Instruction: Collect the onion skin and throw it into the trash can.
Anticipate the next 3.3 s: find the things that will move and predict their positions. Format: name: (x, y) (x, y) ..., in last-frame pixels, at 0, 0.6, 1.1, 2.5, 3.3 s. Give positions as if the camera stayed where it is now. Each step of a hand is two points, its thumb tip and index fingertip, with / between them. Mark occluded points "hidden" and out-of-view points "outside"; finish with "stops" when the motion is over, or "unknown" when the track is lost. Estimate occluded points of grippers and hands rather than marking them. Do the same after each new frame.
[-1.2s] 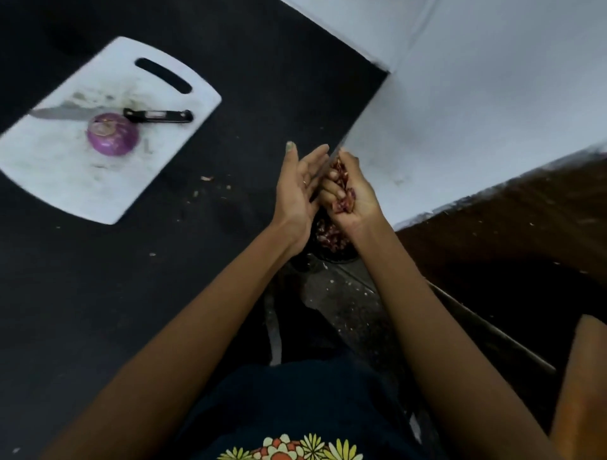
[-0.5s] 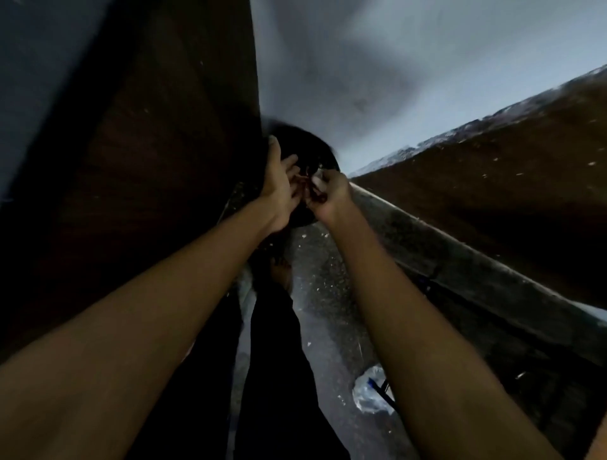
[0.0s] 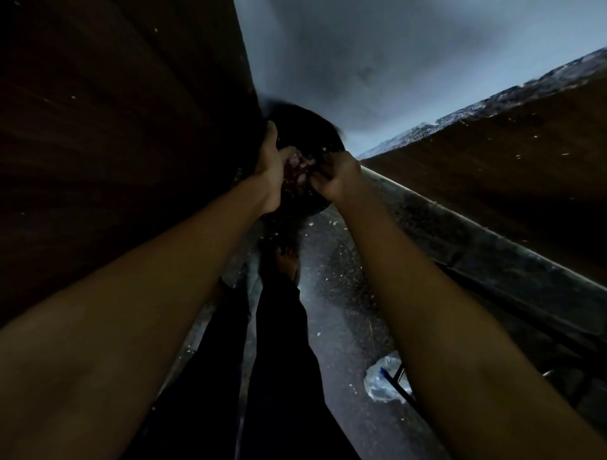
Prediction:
left hand: (279, 123)/(309, 150) (187, 105)/(202, 36) unknown
right hand: (329, 157)/(317, 155) (223, 79)/(186, 29) unknown

